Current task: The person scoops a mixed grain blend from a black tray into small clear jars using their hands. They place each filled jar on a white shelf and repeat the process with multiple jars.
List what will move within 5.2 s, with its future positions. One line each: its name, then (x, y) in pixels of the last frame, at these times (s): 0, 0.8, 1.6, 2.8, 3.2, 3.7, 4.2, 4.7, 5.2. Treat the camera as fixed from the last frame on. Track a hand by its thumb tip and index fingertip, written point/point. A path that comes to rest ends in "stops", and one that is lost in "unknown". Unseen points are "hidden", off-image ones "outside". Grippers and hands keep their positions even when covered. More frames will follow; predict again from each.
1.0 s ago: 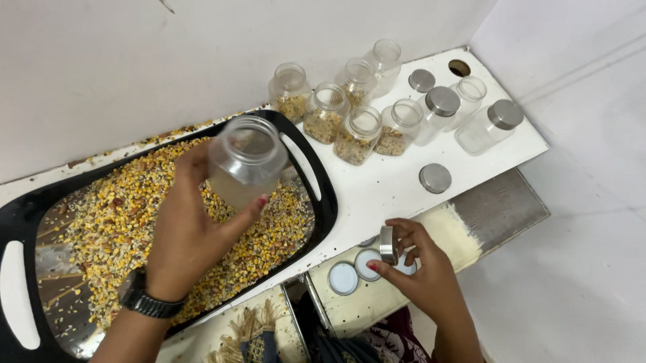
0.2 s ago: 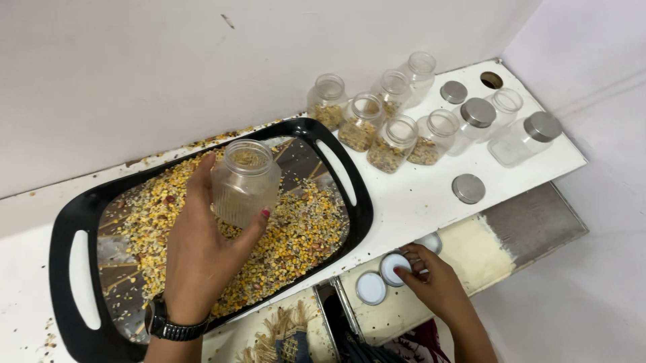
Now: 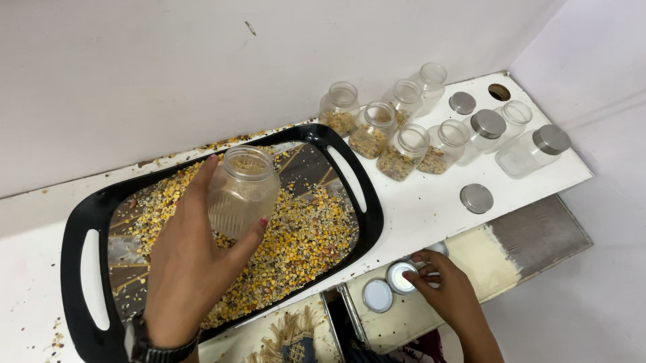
clear ribbed jar: (243, 194) (218, 224) (233, 218) (267, 205) stops
handful of mixed grains: hidden hidden hidden (306, 164) (302, 170) (302, 177) (299, 181) (301, 182) (296, 188)
left hand: (266, 222)/(207, 159) (228, 259)/(192, 178) (240, 253)/(215, 171) (251, 240)/(244, 185) (255, 235)/(246, 182) (252, 236)/(246, 180) (256, 239)/(247, 181) stops
right hand: (405, 274)/(415, 259) (317, 228)/(327, 187) (269, 222)/(264, 200) (305, 123)/(310, 147) (309, 124)/(312, 151) (310, 125)/(311, 154) (308, 127)/(310, 155) (309, 128)/(309, 159) (308, 127)/(308, 164)

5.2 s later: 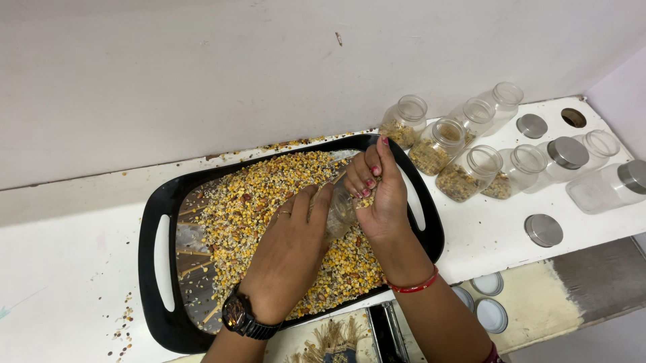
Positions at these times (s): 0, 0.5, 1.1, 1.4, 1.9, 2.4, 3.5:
clear ribbed jar: (339, 210) (339, 209) (337, 212) (334, 213) (272, 203) (254, 202) (290, 210)
handful of mixed grains: (365, 197) (362, 198) (353, 208) hidden hidden hidden hidden
left hand: (324, 243)/(326, 183) (322, 243)/(325, 183) (333, 243)/(325, 186) (336, 244)/(323, 186) (295, 221)/(245, 166) (277, 220)/(223, 164) (310, 232)/(268, 173)
right hand: (386, 138)/(380, 174) (384, 140)/(381, 177) (370, 153)/(369, 194) (379, 136)/(373, 171) (338, 153)/(330, 150) (314, 155)/(309, 157) (311, 170)/(318, 189)

